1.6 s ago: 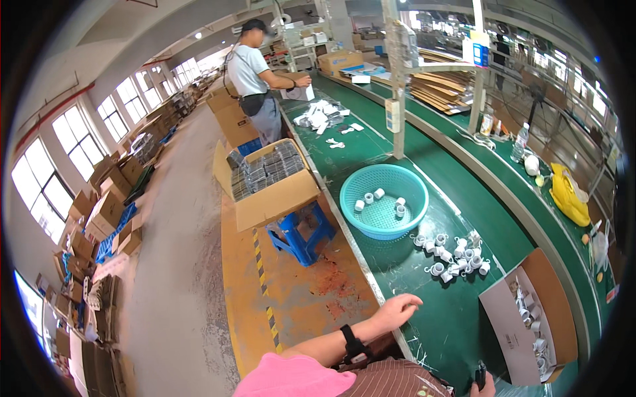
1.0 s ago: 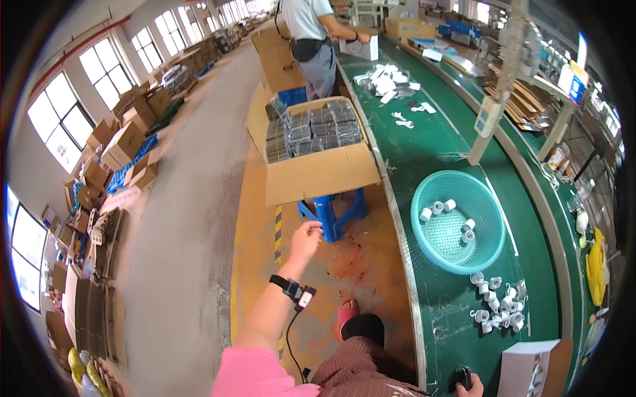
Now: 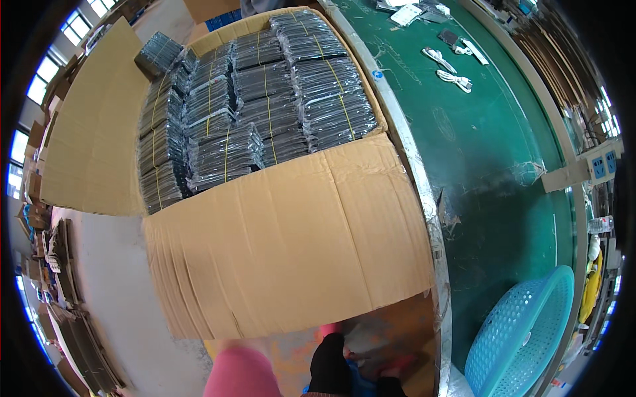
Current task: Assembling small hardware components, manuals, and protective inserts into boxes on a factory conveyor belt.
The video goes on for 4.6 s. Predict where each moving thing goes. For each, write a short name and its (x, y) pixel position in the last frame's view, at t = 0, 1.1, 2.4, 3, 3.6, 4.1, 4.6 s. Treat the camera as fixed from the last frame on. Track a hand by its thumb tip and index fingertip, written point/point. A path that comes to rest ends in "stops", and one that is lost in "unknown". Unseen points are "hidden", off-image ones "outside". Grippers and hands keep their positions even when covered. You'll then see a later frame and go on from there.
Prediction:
brown carton of bundled remotes: (258, 164) (257, 189) (221, 176) stops
bundle of bagged remotes: hidden hidden (220, 135) (348, 360) outside outside outside
left hand: (314, 239)/(316, 235) (302, 295)/(305, 290) (250, 166)/(245, 122) (202, 134)/(192, 106) outside outside unknown

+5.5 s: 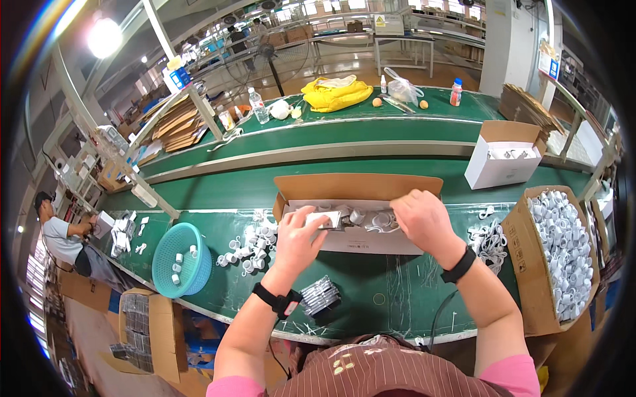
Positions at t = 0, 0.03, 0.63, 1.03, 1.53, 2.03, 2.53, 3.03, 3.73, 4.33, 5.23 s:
bundle of bagged remotes: (319, 296) (319, 296) (317, 298) (330, 296) (354, 279) (363, 282) (366, 281) (365, 301) (364, 290) (366, 284) (366, 284)
bagged white remote: (325, 220) (324, 221) (303, 212) stops
bagged white remote: hidden hidden hidden hidden hidden hidden hidden hidden hidden (397, 271) (404, 215)
left hand: (322, 231)/(322, 219) (325, 232)/(326, 219) (304, 219)/(309, 213) (330, 312)/(322, 271) (347, 295)/(346, 268) (351, 295)/(354, 274) (356, 294)/(358, 273) (356, 311)/(357, 285) (357, 314)/(366, 286) (361, 242)/(364, 224) (352, 251)/(356, 231)
right hand: (398, 211)/(399, 210) (402, 217)/(402, 215) (343, 304)/(327, 283) (345, 305)/(330, 278) (359, 281)/(361, 274) (377, 280)/(382, 278) (370, 288)/(377, 285) (418, 283)/(424, 284) (378, 290)/(375, 271) (410, 275)/(403, 265) (407, 236)/(402, 228)

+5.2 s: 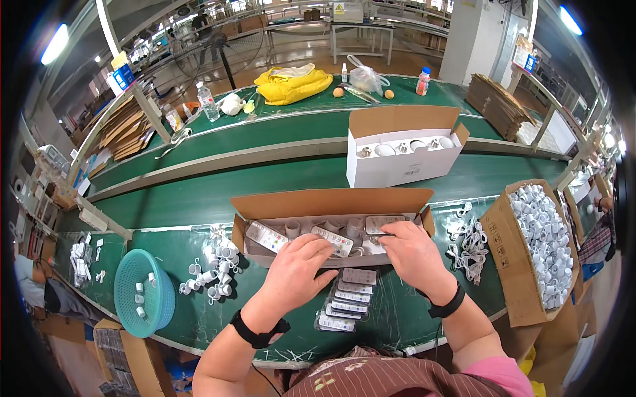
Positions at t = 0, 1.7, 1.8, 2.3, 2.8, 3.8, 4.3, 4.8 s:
long white box with brown flaps: (405, 149) (367, 168) (364, 180) (344, 207) stops
bunch of coiled white cables: hidden hidden hidden hidden (449, 238) (457, 225) (457, 214) (435, 231)
left hand: (330, 271)/(332, 249) (227, 250)/(222, 229) (248, 261)/(241, 237) (250, 261)/(241, 245) (249, 293)/(243, 282) (260, 299)/(261, 293) (263, 304)/(265, 298) (263, 305)/(265, 301)
right hand: (389, 249)/(384, 241) (366, 189)/(365, 188) (360, 208)/(359, 206) (410, 230)/(410, 222) (440, 254)/(446, 235) (457, 206)/(454, 203) (466, 219)/(465, 215) (435, 239)/(439, 233)

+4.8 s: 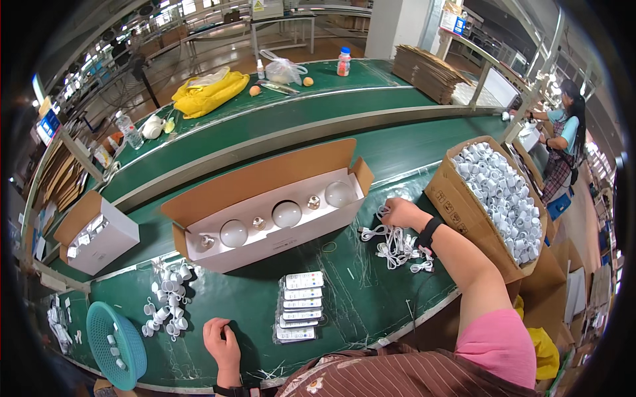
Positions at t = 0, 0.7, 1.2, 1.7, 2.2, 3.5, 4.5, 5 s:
bunch of coiled white cables: (384, 211) (339, 191) (235, 225) (280, 214) (294, 204) (300, 218) stops
handful of white hooked sockets: hidden hidden hidden hidden (177, 274) (190, 276) (273, 225) (292, 205)
left hand: (225, 328)/(226, 323) (233, 323)/(234, 320) (235, 324)/(236, 321) (235, 326)/(236, 322) (236, 325)/(237, 321) (202, 277)/(194, 270) (265, 235)/(266, 217) (236, 237)/(236, 215)
right hand: (384, 221)/(389, 213) (331, 201)/(331, 192) (238, 233)/(239, 217) (279, 225)/(291, 206) (298, 204)/(286, 195) (425, 230)/(419, 224) (294, 228)/(280, 211) (326, 197)/(322, 182)

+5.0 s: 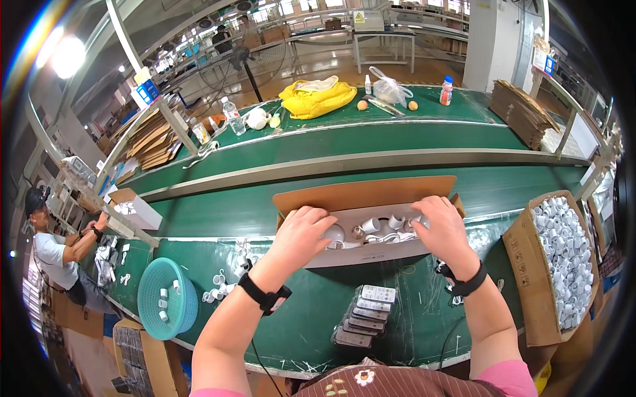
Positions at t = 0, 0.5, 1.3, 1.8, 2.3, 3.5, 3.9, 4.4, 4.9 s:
handful of white hooked sockets: hidden hidden (232, 259) (231, 255) (336, 277) (316, 237) (303, 240) stops
small stack of bagged remotes: hidden hidden hidden hidden hidden hidden (375, 292) (386, 292) (390, 284)
left hand: (328, 239)/(333, 220) (278, 263)/(263, 244) (247, 260)/(243, 256) (247, 245)/(250, 244) (352, 251)/(351, 257) (309, 239)/(318, 227) (295, 247)/(305, 236) (296, 244)/(304, 236) (350, 303)/(356, 287)
right hand: (416, 222)/(416, 208) (439, 259)/(437, 249) (455, 274)/(453, 268) (458, 275)/(455, 269) (356, 269)/(350, 237) (421, 278)/(417, 267) (382, 310)/(371, 287) (391, 304)/(386, 280) (393, 299)/(387, 274)

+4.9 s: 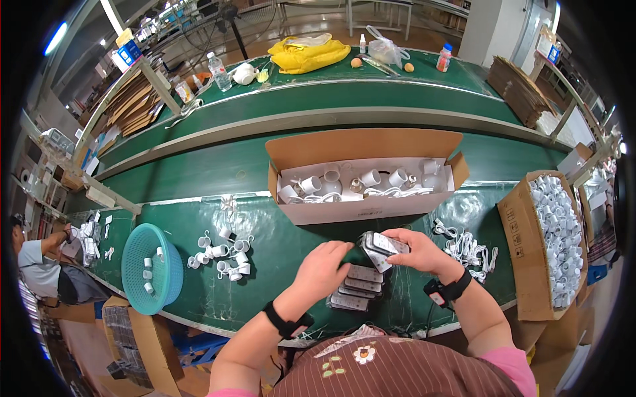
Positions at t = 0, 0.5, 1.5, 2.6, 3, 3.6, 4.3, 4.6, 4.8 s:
small stack of bagged remotes: (386, 245) (412, 177) (366, 171) (412, 183) (406, 172) (374, 174) stops
bagged white remote: (379, 261) (376, 262) (341, 192) (352, 194) (350, 195) hidden hidden hidden hidden
left hand: (344, 266)/(351, 248) (357, 258)/(368, 248) (329, 198)/(331, 189) (352, 191)/(358, 176) (349, 187)/(359, 177) (345, 193)/(350, 181) (345, 189)/(349, 182) (347, 193)/(349, 186) (347, 199)/(349, 193)
right hand: (389, 262)/(382, 235) (426, 187)/(414, 166) (377, 186)/(370, 160) (426, 193)/(424, 182) (423, 177)/(422, 178) (367, 201)/(371, 191) (368, 189)/(365, 188) (382, 199)/(380, 196) (380, 202)/(377, 200)

